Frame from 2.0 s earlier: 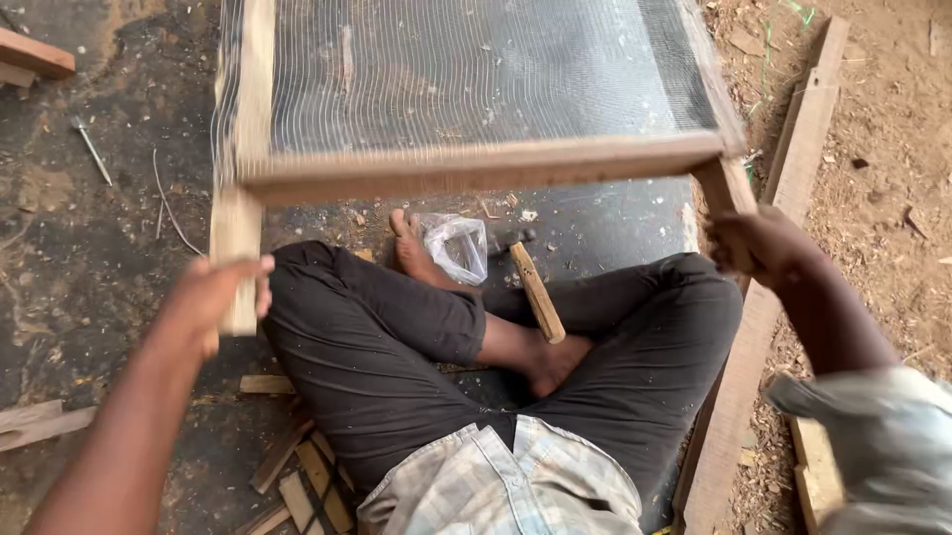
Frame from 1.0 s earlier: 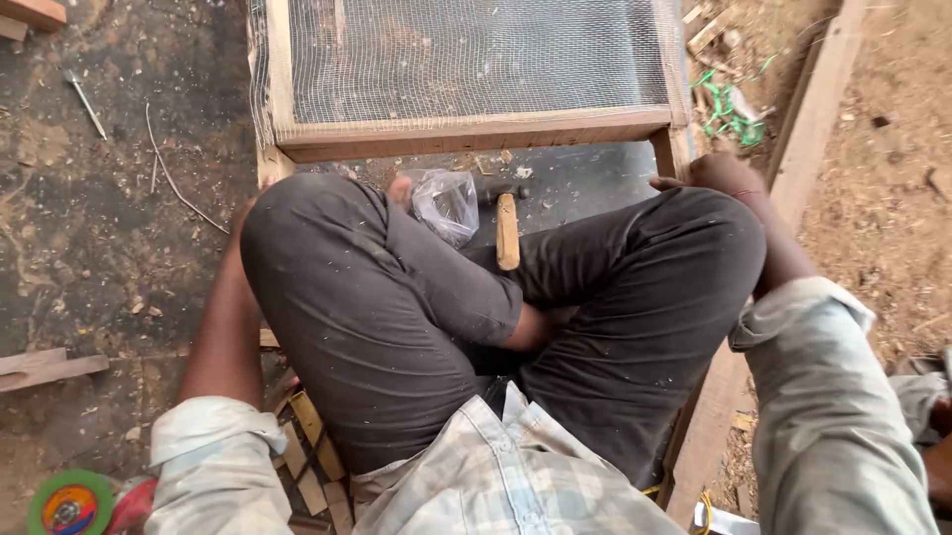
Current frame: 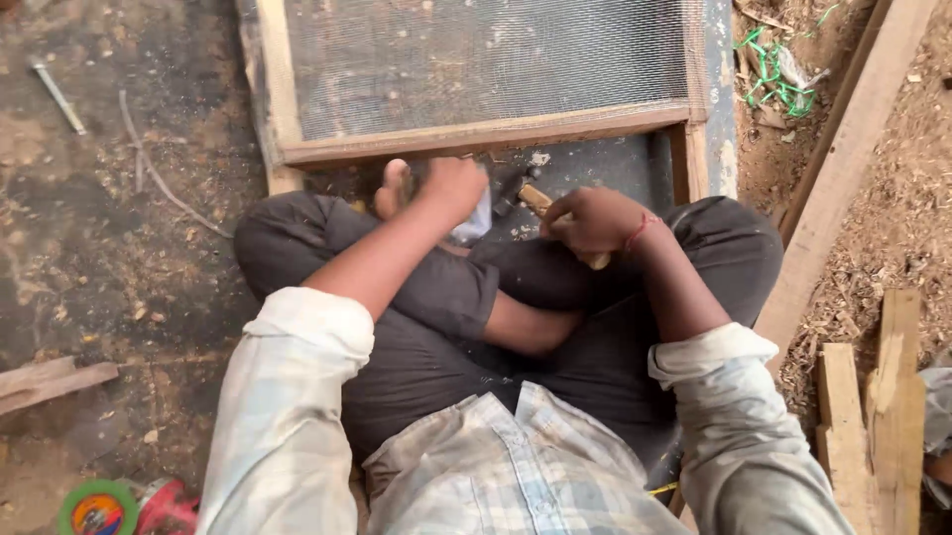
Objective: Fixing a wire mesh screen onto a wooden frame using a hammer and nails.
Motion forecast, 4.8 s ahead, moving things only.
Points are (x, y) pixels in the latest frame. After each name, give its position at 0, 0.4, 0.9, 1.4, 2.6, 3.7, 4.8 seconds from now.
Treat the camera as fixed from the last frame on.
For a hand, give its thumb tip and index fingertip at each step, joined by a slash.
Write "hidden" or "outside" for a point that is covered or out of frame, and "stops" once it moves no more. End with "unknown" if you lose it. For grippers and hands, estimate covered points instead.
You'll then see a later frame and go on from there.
wooden frame with wire mesh: (488, 67) (488, 67) (472, 73) (453, 73) (469, 89) stops
hammer with wooden handle: (547, 211) (540, 224) (550, 230) (550, 230) (567, 221) (696, 90) (738, 18)
left hand: (461, 190)/(461, 192) (451, 205)/(457, 202) (475, 194)/(483, 193) (604, 116)/(607, 112) (650, 131)/(641, 131) (640, 137)/(635, 134) (635, 152)/(638, 124)
right hand: (559, 227)/(547, 229) (532, 257)/(520, 251) (677, 173)/(726, 184) (661, 209)/(690, 206) (542, 230)/(572, 227) (717, 127)/(708, 105) (752, 78)/(746, 38)

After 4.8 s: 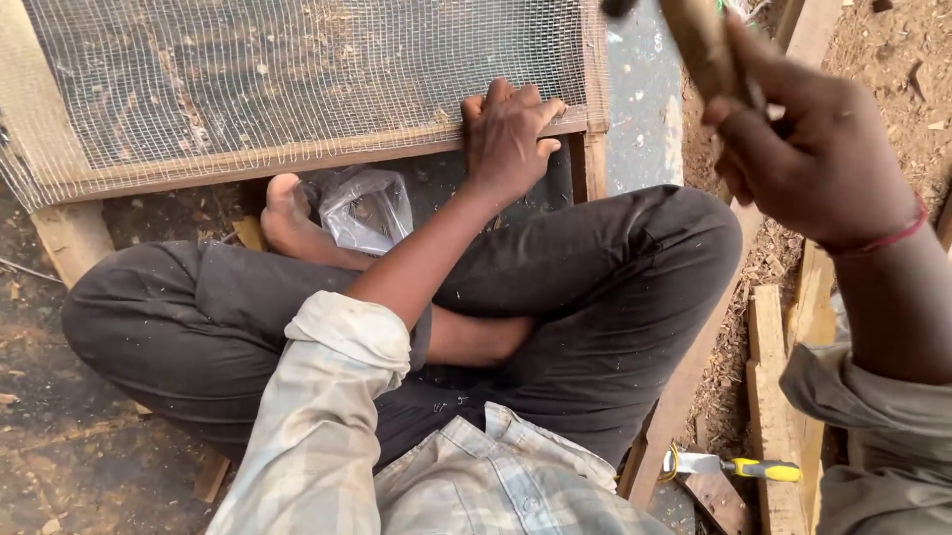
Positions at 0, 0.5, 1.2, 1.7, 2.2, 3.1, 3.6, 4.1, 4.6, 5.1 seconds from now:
hammer with wooden handle: (699, 42) (682, 53) (647, 118) (680, 94) (653, 95) (610, 163) (653, 152) (671, 173) (669, 174) (656, 158)
left hand: (558, 145)/(561, 109) (557, 152)/(561, 108) (528, 134)/(532, 87) (527, 126)/(535, 85) (526, 122)/(534, 83) (546, 148)/(540, 83) (385, 196)/(385, 205) (375, 204)/(375, 207) (377, 202)/(378, 203) (403, 201)/(407, 199)
right hand: (709, 123)/(705, 47) (693, 130)/(710, 43) (666, 201)/(671, 126) (702, 178)/(703, 96) (669, 163)/(669, 86) (640, 217)/(636, 154) (655, 205)/(666, 131) (662, 210)/(676, 139) (664, 210)/(678, 141) (652, 206)/(665, 138)

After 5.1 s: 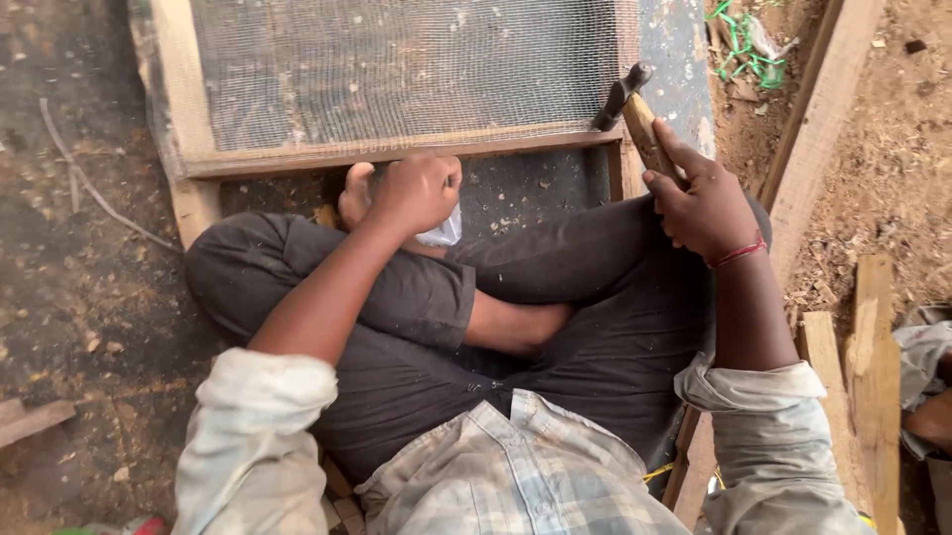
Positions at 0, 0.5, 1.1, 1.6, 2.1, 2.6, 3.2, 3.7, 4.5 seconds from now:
hammer with wooden handle: (646, 131) (639, 111) (635, 97) (632, 98) (630, 96) (630, 98) (632, 98) (631, 98) (588, 75)
left hand: (447, 186)/(451, 186) (497, 98)/(497, 101) (505, 101)/(521, 100) (509, 112)/(516, 109) (511, 83)/(516, 74) (513, 100)/(509, 107) (514, 103)/(509, 108) (517, 114)/(501, 126) (519, 128)/(514, 124)
right hand: (649, 178)/(659, 126) (644, 156)/(653, 106) (640, 144)/(650, 97) (637, 142)/(647, 94) (635, 142)/(645, 93) (636, 143)/(645, 93) (637, 143)/(646, 94) (636, 143)/(646, 92) (605, 127)/(606, 64)

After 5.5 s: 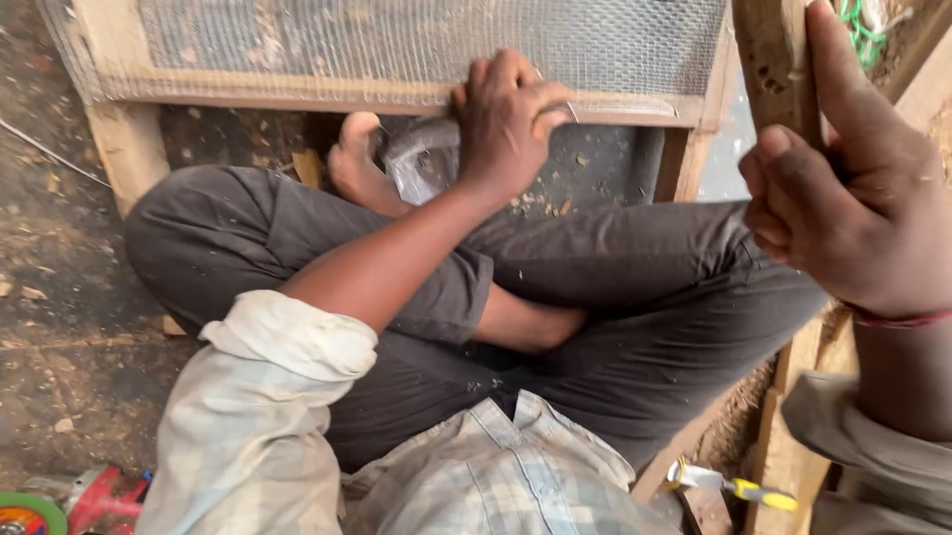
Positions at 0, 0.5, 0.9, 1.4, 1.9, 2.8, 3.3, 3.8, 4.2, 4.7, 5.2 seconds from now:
hammer with wooden handle: (776, 62) (715, 80) (728, 81) (725, 86) (720, 87) (674, 91) (665, 81) (665, 80) (739, 52) (701, 72) (717, 67)
left hand: (564, 117)/(566, 100) (576, 118)/(612, 87) (585, 73)/(590, 39) (573, 62)/(591, 38) (582, 80)/(588, 47) (581, 84)/(571, 68) (554, 108)/(558, 64) (540, 98)/(557, 66) (549, 100)/(561, 89) (472, 17)/(472, 6) (534, 50)/(549, 26)
right hand: (774, 155)/(794, 39) (708, 136)/(740, 63) (724, 127)/(754, 59) (724, 125)/(749, 56) (717, 127)/(743, 59) (686, 169)/(702, 86) (703, 159)/(686, 65) (709, 150)/(688, 66) (757, 136)/(766, 41) (705, 140)/(720, 63) (727, 124)/(741, 50)

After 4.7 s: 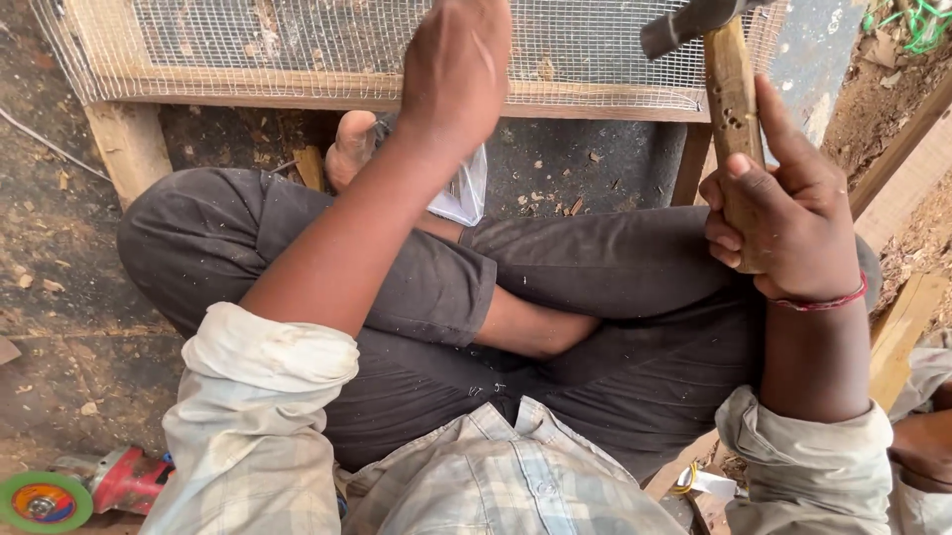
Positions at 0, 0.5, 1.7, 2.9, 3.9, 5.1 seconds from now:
hammer with wooden handle: (730, 89) (750, 83) (742, 85) (723, 109) (695, 120) (731, 99)
left hand: (482, 22)/(481, 11) (546, 60)/(564, 34) (601, 84)/(594, 78) (599, 118)/(601, 99) (566, 134)/(595, 98) (579, 135)/(600, 96)
right hand: (731, 166)/(754, 78) (757, 148)/(779, 63) (753, 147)/(764, 67) (744, 202)/(746, 95) (724, 214)/(712, 129) (749, 202)/(765, 92)

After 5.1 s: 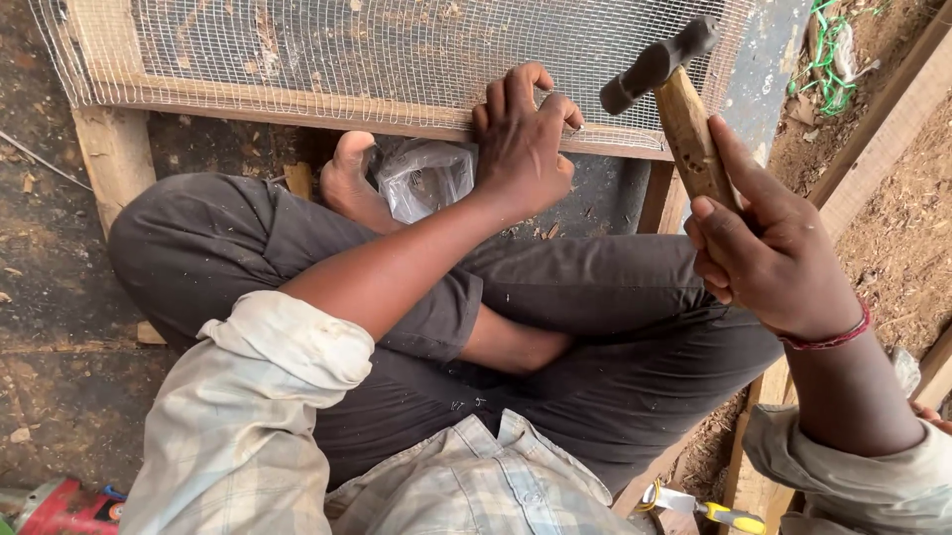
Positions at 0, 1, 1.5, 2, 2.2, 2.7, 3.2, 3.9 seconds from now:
hammer with wooden handle: (684, 126) (786, 108) (704, 137) (705, 138) (707, 141) (705, 135) (672, 144) (644, 159)
left hand: (550, 159)/(569, 125) (577, 151)/(574, 67) (558, 107)/(581, 70) (585, 127)/(597, 104) (572, 108)/(578, 87) (572, 125)/(572, 95) (574, 129)/(562, 96) (550, 130)/(554, 98)
right hand: (702, 212)/(710, 123) (777, 208)/(814, 98) (704, 205)/(731, 138) (707, 192)/(729, 130) (710, 191)/(729, 132) (709, 190)/(728, 125) (680, 218)/(698, 141) (656, 235)/(668, 160)

